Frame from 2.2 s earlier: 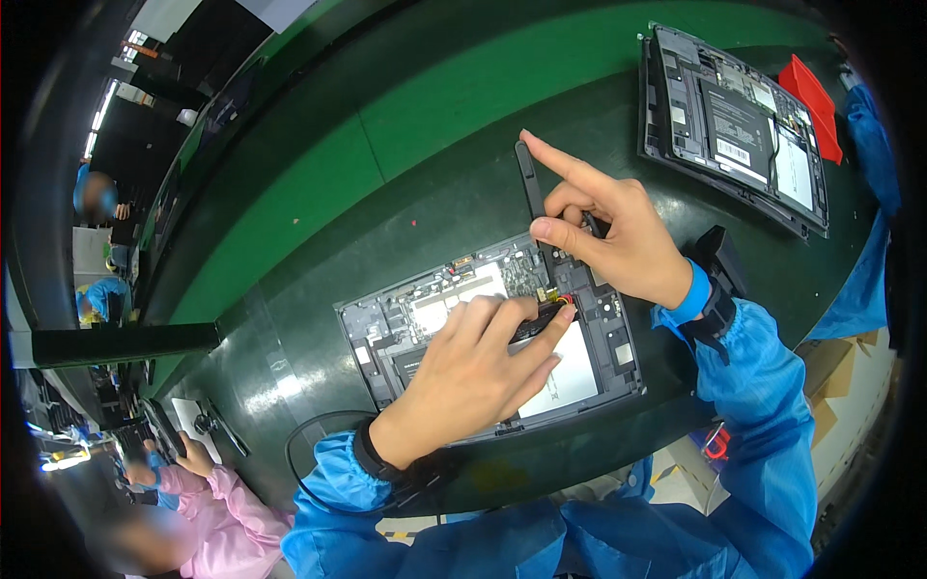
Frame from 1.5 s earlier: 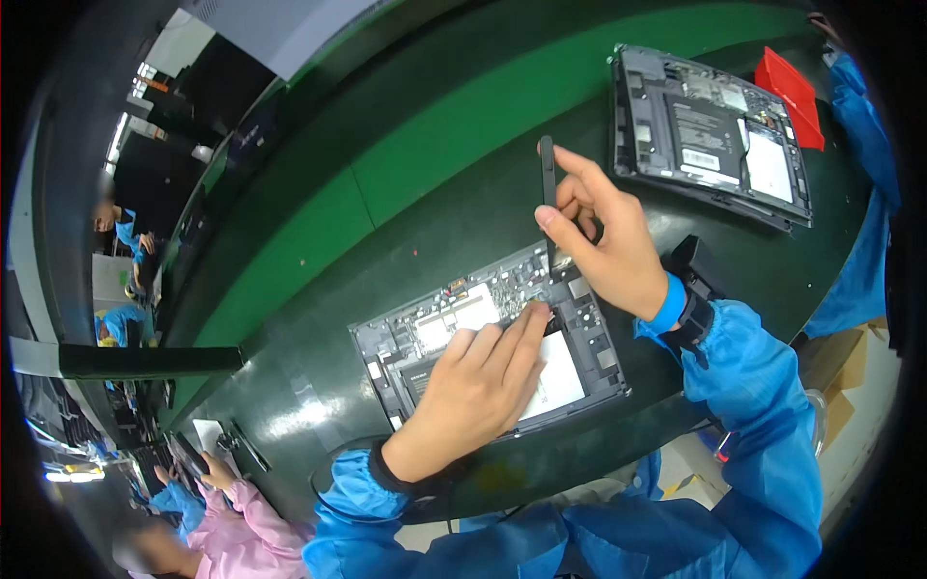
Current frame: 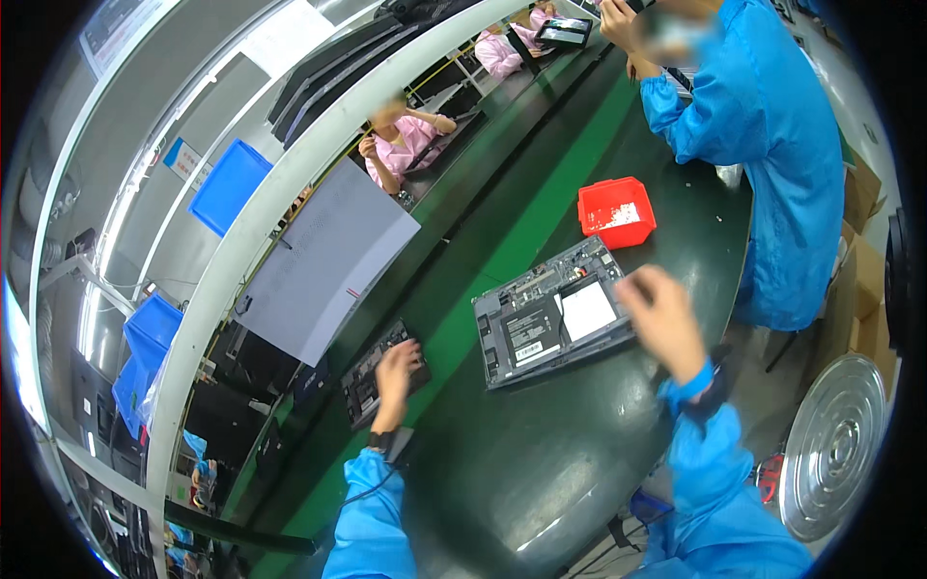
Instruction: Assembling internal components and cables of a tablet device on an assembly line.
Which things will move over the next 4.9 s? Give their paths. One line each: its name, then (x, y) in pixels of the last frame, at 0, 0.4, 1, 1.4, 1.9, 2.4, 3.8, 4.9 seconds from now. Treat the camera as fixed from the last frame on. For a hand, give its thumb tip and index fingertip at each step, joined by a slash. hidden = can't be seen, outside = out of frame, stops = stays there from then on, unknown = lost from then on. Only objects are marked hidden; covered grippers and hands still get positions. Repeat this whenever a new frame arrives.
open tablet chassis: (553, 310) (534, 317) (453, 486) (450, 496) (462, 492) stops
open tablet chassis: (561, 355) (546, 362) (487, 517) hidden hidden hidden hidden hidden
black tweezers: hidden (609, 285) (528, 439) (452, 444) (469, 475) (478, 478) (480, 459) (481, 460)
left hand: (404, 347)/(413, 343) (466, 333)/(486, 331) (416, 522)/(414, 503) (476, 508)/(466, 491) stops
right hand: (618, 287)/(627, 287) (599, 290)/(603, 295) (512, 453)/(522, 440) (429, 437)/(443, 443) (473, 474)/(461, 464) (484, 481)/(469, 472) (490, 456)/(476, 453) (491, 458)/(475, 454)

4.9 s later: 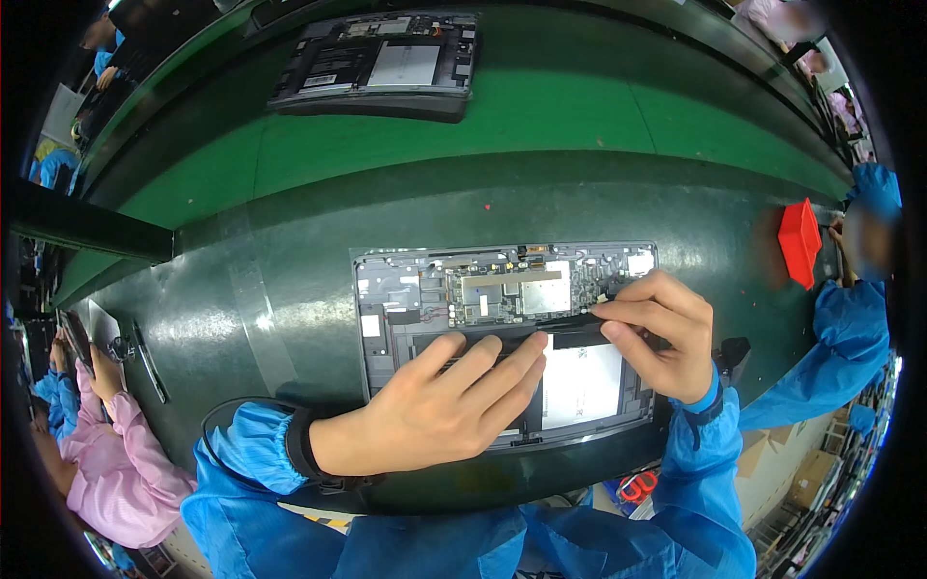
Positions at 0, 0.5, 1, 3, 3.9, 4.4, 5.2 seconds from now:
black tweezers: (591, 320) (593, 318) (591, 320) (604, 327) (596, 317) (619, 315) (620, 310)
right hand: (606, 330)/(602, 309) (613, 326)/(605, 307) (611, 329)/(604, 309) (615, 332)/(622, 314) (609, 326)/(619, 310) (605, 316)/(614, 312) (600, 312)/(608, 309)

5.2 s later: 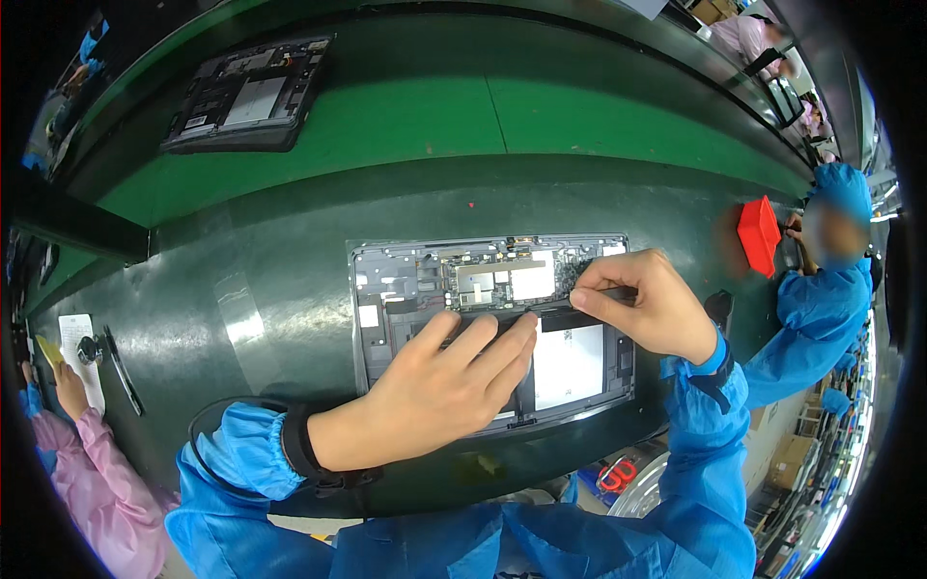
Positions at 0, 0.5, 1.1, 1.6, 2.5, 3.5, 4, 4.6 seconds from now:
open tablet chassis: (494, 336) (499, 335) (499, 323) (498, 317) stops
black tweezers: (594, 297) (568, 247) (575, 353) (589, 345) (584, 457) (577, 483) (640, 388) (606, 385)
left hand: (487, 375)/(517, 337) (495, 371)/(515, 336) (498, 372)/(519, 332) (515, 382)/(545, 337) (500, 519)/(495, 505) (473, 505)/(480, 483) (470, 415)/(526, 376) (462, 414)/(518, 379)
right hand: (576, 298)/(583, 296) (543, 299)/(560, 250) (574, 324)/(547, 300) (573, 365)/(576, 301) (559, 463)/(579, 450) (541, 475)/(554, 463) (615, 404)/(630, 371) (573, 399)/(588, 370)

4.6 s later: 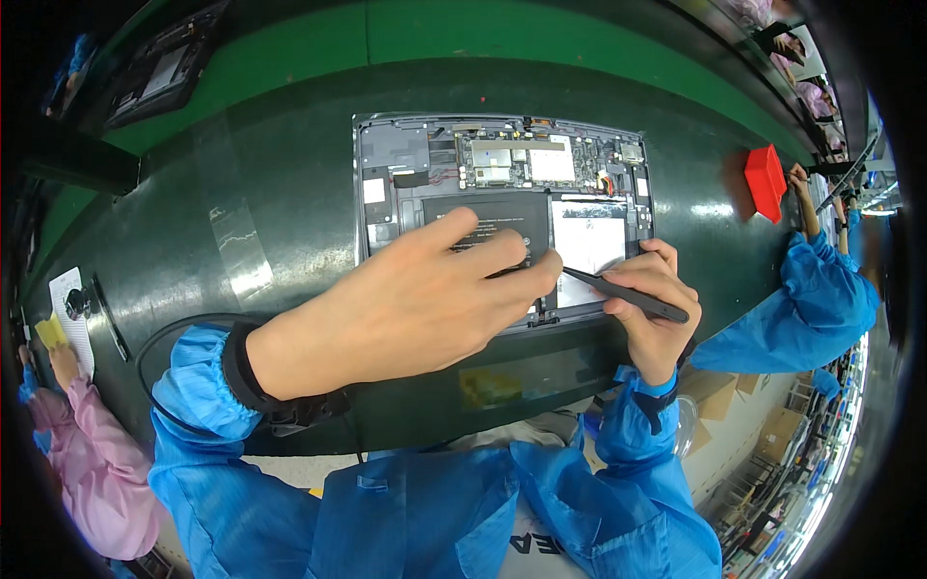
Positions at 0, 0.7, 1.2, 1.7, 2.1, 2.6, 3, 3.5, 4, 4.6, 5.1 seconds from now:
open tablet chassis: (504, 220) (505, 217) (506, 219) (506, 219) (503, 222) (503, 219) (513, 222) (522, 218) (521, 216) (558, 210) (529, 195)
black tweezers: (626, 294) (585, 390) (572, 398) (570, 420) (563, 428) (606, 414) (734, 263) (631, 120) (623, 123) (665, 147) (639, 151)
piece of yellow tape: hidden hidden hidden hidden hidden hidden hidden (598, 187) (599, 198) (597, 190) (573, 174)
left hand: (469, 321)/(533, 279) (474, 381)/(512, 294) (471, 372)/(507, 295) (471, 372)/(507, 295) (480, 378)/(509, 298) (479, 373)/(507, 290) (533, 324)/(538, 276) (575, 260)/(615, 207) (568, 259)/(609, 210) (450, 180)/(457, 62) (377, 190)/(315, 112)
right hand: (590, 308)/(607, 277) (552, 398)/(564, 379) (533, 399)/(546, 380) (536, 409)/(550, 393) (531, 412)/(540, 401) (567, 419)/(586, 397) (728, 274)/(742, 205) (634, 118)/(643, 69) (620, 132)/(642, 66) (650, 164)/(652, 144) (623, 158)/(636, 156)

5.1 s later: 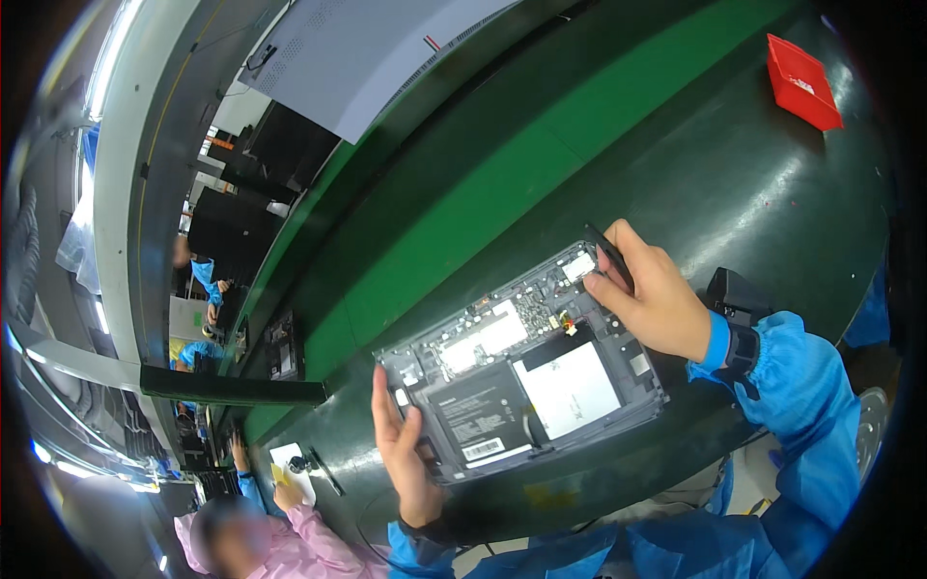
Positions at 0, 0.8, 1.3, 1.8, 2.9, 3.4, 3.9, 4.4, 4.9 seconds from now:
open tablet chassis: (519, 368) (423, 205) stops
open tablet chassis: (543, 441) (527, 384) (537, 380) (549, 375) stops
black tweezers: (608, 255) (581, 332) (577, 378) (593, 378) (605, 336) (603, 337) (612, 334) (624, 326) (626, 325)
left hand: (419, 409)/(383, 368) (518, 415)/(521, 385) (548, 423)/(539, 398) (557, 425)/(557, 397) (564, 422)/(570, 387) stops
right hand: (591, 280)/(609, 261) (577, 344)/(574, 326) (595, 373)/(556, 346) (609, 385)/(580, 362) (621, 345)/(608, 325) (619, 346)/(606, 325) (619, 335)/(623, 315) (610, 336)/(627, 325) (606, 336)/(621, 325)

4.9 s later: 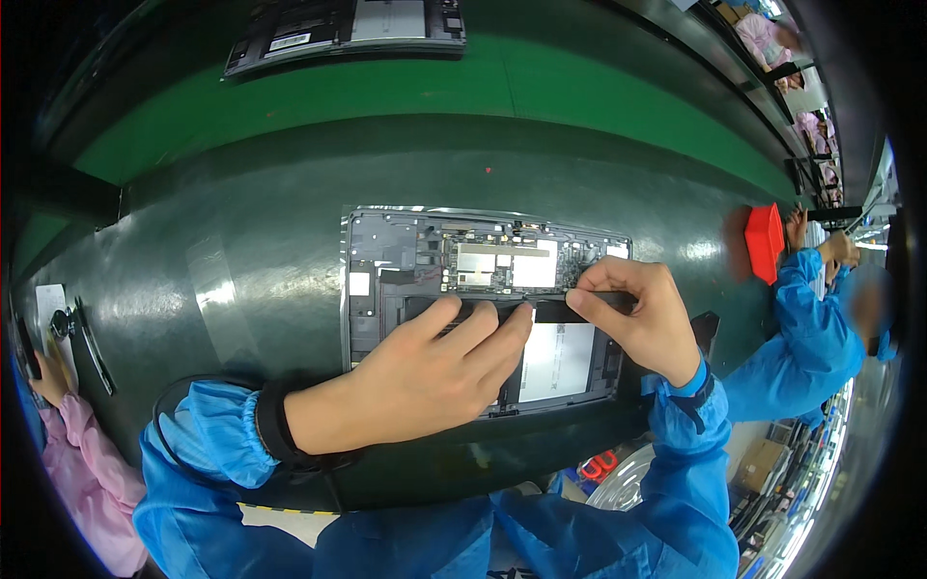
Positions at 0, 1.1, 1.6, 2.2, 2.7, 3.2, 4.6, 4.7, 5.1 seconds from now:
open tablet chassis: (487, 310) (482, 300) (474, 292) (482, 295) (491, 262) stops
black tweezers: (597, 298) (572, 266) (566, 251) (571, 354) (579, 431) (597, 408) (553, 443) (550, 438) (600, 412)
left hand: (479, 372)/(505, 333) (494, 363)/(513, 328) (491, 366)/(503, 328) (498, 376)/(504, 332) (503, 365)/(528, 283) (506, 411)/(539, 309) (483, 407)/(540, 304) (483, 407)/(541, 304) (494, 407)/(541, 301)
right hand: (572, 298)/(584, 295) (583, 276)/(596, 263) (548, 279)/(579, 250) (568, 317)/(547, 288) (561, 437)/(572, 420) (575, 412)/(584, 388) (526, 445)/(537, 428) (521, 441)/(532, 423) (582, 423)/(591, 398)

